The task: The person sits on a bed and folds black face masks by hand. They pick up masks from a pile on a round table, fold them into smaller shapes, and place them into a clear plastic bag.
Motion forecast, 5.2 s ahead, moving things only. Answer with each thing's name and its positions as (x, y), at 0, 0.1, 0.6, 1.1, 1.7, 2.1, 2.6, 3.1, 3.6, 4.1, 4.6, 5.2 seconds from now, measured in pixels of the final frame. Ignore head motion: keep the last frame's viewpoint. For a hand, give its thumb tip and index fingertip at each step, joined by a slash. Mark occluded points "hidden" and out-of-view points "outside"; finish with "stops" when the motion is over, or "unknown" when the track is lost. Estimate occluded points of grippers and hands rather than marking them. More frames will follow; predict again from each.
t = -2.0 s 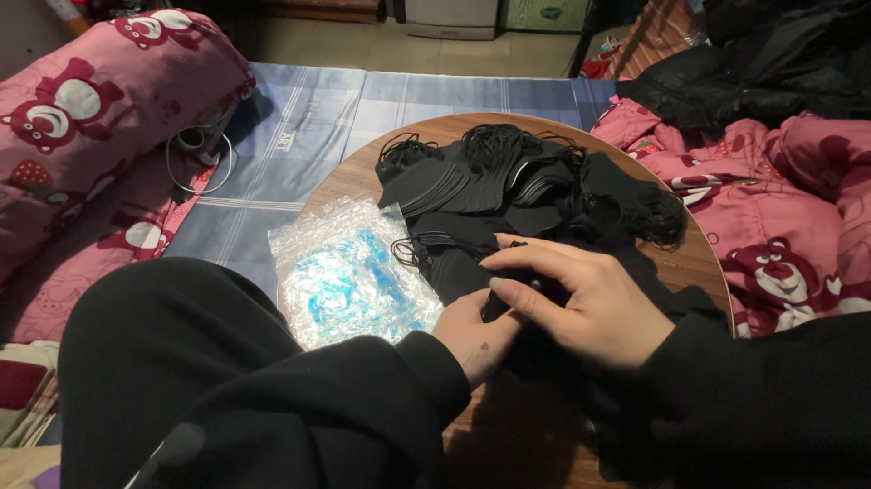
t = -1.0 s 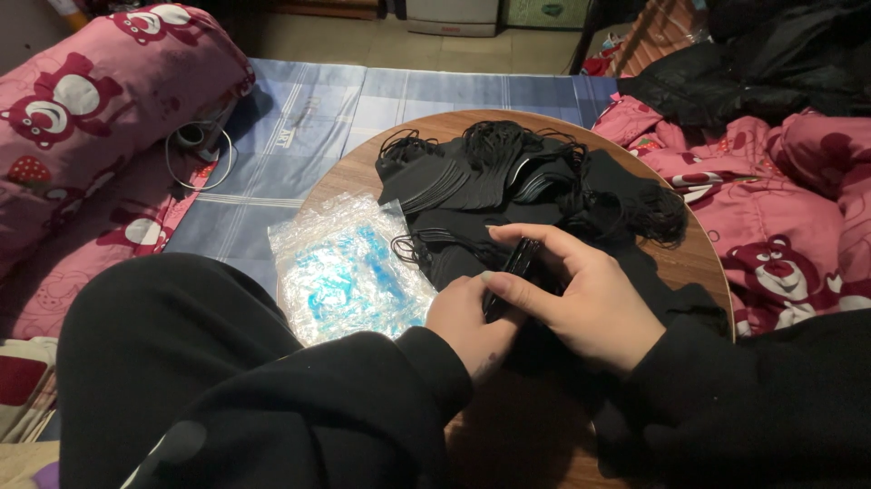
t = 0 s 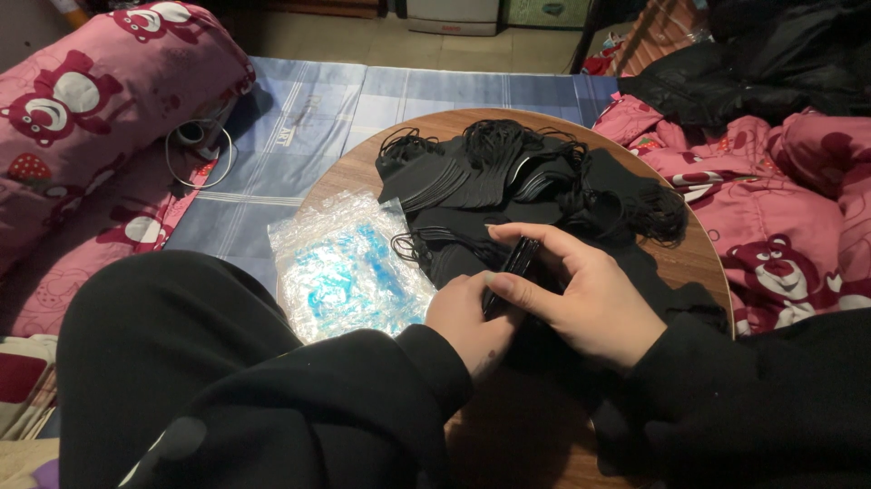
small stack of black masks: (517, 283) (517, 283) (516, 283) (513, 284) (523, 285) (518, 284) (498, 266) (491, 261) (489, 256) (422, 241) (419, 245) (458, 250)
black face mask: hidden hidden hidden hidden hidden hidden hidden hidden hidden (522, 318) (521, 320) (536, 234)
left hand: (521, 300)/(512, 304) (524, 300)/(512, 306) (523, 305)/(513, 303) (514, 312)/(507, 308) (526, 261)/(538, 279) (506, 239)/(533, 281) (464, 218)/(502, 233) (486, 233)/(506, 248) (494, 242)/(506, 251) (411, 226)/(409, 252) (417, 228)/(406, 255) (465, 227)/(480, 242)
right hand: (497, 282)/(493, 235) (498, 282)/(492, 234) (500, 283)/(493, 234) (497, 282)/(509, 205) (554, 231)/(525, 221) (549, 260)/(531, 230) (569, 239)/(561, 213) (509, 272)/(501, 272) (516, 266)/(510, 263) (525, 347)/(499, 308) (525, 337)/(494, 310) (578, 208)/(576, 200)

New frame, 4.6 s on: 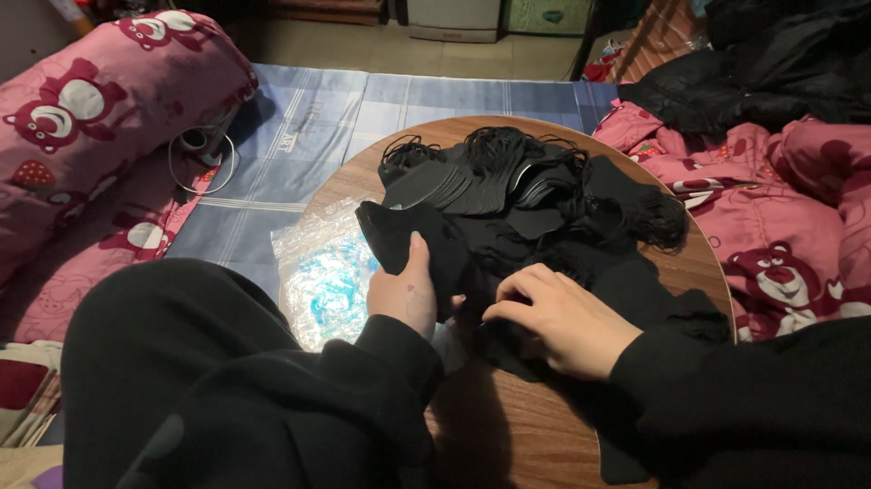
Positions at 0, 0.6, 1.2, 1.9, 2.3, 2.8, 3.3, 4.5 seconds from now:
small stack of black masks: (422, 251) (462, 257) (526, 289) (526, 301) (521, 292) (493, 261) (445, 250) (445, 248)
black face mask: (524, 326) (539, 241) (532, 287) hidden hidden hidden hidden hidden
black face mask: hidden hidden hidden hidden hidden (525, 337) (525, 337) (522, 293)
left hand: (420, 235)/(409, 262) (469, 235)/(483, 249) (546, 267)/(543, 292) (530, 306)/(522, 320) (520, 302)/(522, 311) (474, 216)/(468, 266) (437, 204)/(436, 254) (435, 199)/(435, 250)
right hand: (528, 344)/(497, 316) (581, 215)/(579, 207) (535, 245)/(534, 223) (507, 287)/(491, 224) (501, 295)/(477, 259) (551, 272)/(543, 228) (516, 350)/(491, 321) (546, 258)/(543, 245)

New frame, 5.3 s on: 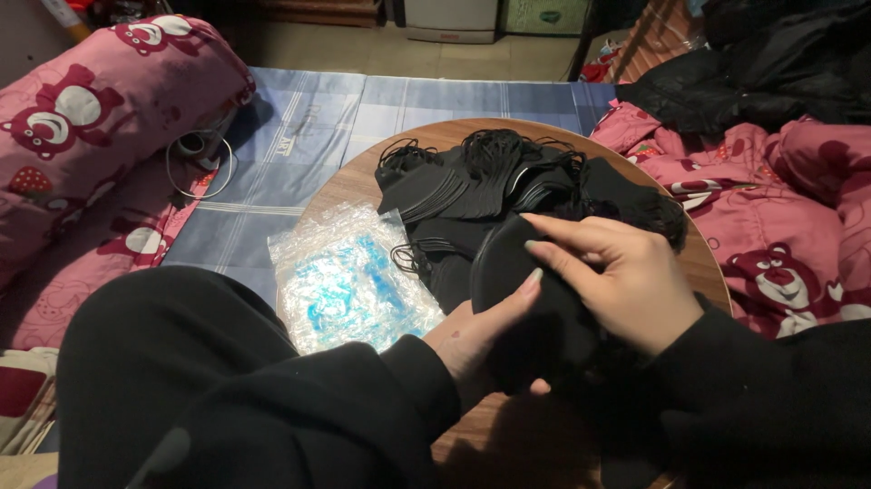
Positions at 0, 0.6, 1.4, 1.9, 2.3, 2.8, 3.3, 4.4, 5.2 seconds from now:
small stack of black masks: (533, 302) (534, 308) (524, 306) (525, 304) (524, 302) (541, 280) (548, 283) (524, 257) (554, 236)
clear plastic bag with blue print: (351, 288) (351, 288) (351, 288) (351, 288) (351, 288) (351, 288) (362, 295) (452, 271) (490, 267)
left hand: (523, 266)/(555, 302) (552, 298)/(558, 322) (533, 319)/(525, 339) (515, 268)/(501, 310) (519, 269)/(498, 303) (326, 256)/(293, 278) (315, 266)/(279, 286) (417, 232)/(404, 260) (403, 258)/(391, 297)
right hand: (538, 251)/(530, 218) (536, 255)/(518, 230) (504, 304)/(485, 270) (543, 316)/(528, 246) (534, 310)/(524, 253) (550, 252)/(549, 261) (546, 260)/(550, 266) (547, 234)/(533, 248) (571, 207)/(569, 216)

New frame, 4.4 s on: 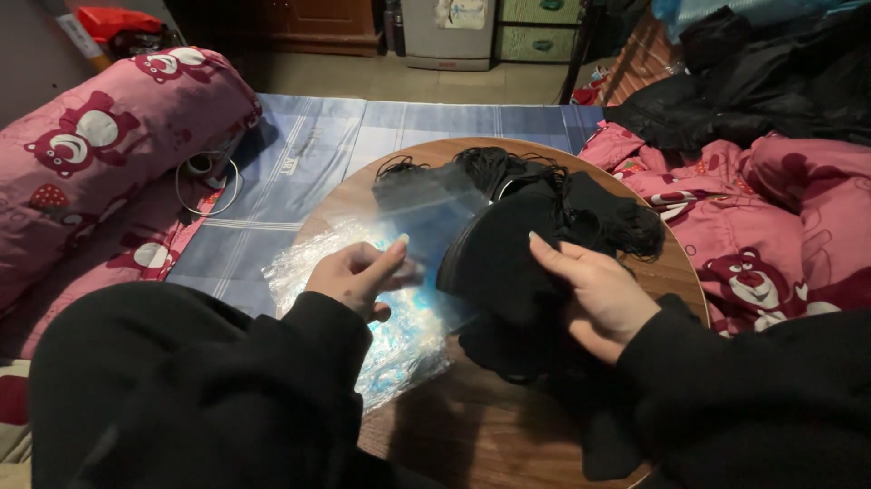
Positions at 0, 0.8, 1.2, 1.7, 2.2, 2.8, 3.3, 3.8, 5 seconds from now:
small stack of black masks: (506, 261) (534, 242) (546, 274) (505, 304) (498, 328) (530, 311) (523, 298) (511, 276) (475, 229)
clear plastic bag with blue print: (425, 255) (470, 265) (463, 278) (408, 219) (472, 268) (472, 240) (475, 241) (504, 264) (455, 224)
left hand: (406, 238)/(395, 266) (396, 266)/(385, 305) (407, 241)/(426, 257) (375, 232)/(390, 215) (461, 296)/(472, 300) (503, 315)/(517, 268) (508, 306)/(519, 257) (547, 347)/(560, 294) (431, 225)/(448, 237)
right hand: (526, 239)/(515, 253) (548, 214)/(549, 224) (562, 241)/(553, 245) (538, 298)/(519, 270) (507, 322)/(479, 299) (520, 261)/(527, 264) (512, 289)/(497, 271) (526, 283)/(531, 273) (579, 201)/(523, 250)

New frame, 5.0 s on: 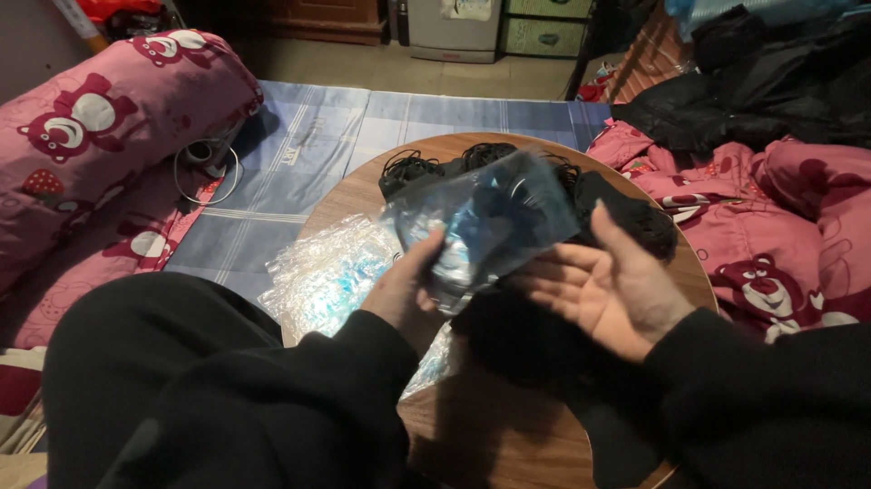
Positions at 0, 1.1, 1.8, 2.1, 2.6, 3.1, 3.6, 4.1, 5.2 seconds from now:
small stack of black masks: (490, 228) (498, 250) hidden hidden hidden hidden hidden hidden hidden
thick stack of black masks: (531, 183) (531, 183) (531, 183) (531, 183) (531, 183) (531, 183) (531, 183) (531, 183) (537, 150)
left hand: (446, 224)/(460, 236) (485, 238)/(479, 254) (461, 257)/(473, 271) (473, 270)/(482, 279) (477, 280)/(487, 289) (485, 285)/(491, 297) (487, 285)/(492, 296) (489, 285)/(496, 296) (509, 272)/(520, 281)
right hand: (598, 202)/(536, 250) (536, 263)/(531, 259) (820, 89)/(786, 90) (835, 148)/(813, 142) outside outside unknown

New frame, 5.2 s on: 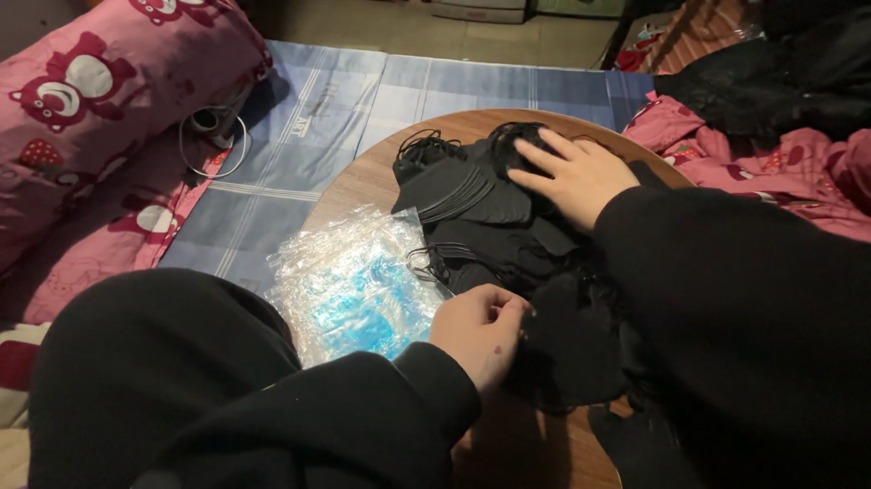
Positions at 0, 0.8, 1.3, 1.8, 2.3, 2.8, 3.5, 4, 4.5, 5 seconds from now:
thick stack of black masks: (551, 183) (582, 208) (549, 312) (531, 327) (525, 376) stops
black face mask: hidden hidden hidden hidden (531, 319) (529, 321) (520, 318) (515, 332) (432, 282) (429, 277)
black face mask: hidden hidden hidden hidden hidden hidden hidden hidden (528, 326) (549, 269)
left hand: (517, 304)/(527, 313) (469, 319)/(483, 330) (454, 331)/(458, 339) (463, 325)/(464, 332) (471, 327)/(474, 335) (470, 324)/(474, 329) (483, 284)/(475, 294) (520, 322)/(507, 341) (419, 253)/(435, 278) (420, 246)/(437, 275)
right hand: (553, 189)/(514, 167) (658, 197)/(613, 172) (582, 297)/(585, 284) (525, 344)/(534, 303) (526, 322)/(545, 256) (527, 327)/(540, 269) (541, 284)/(539, 269) (536, 281)/(530, 275) (521, 334)/(521, 275) (564, 256)/(572, 243)

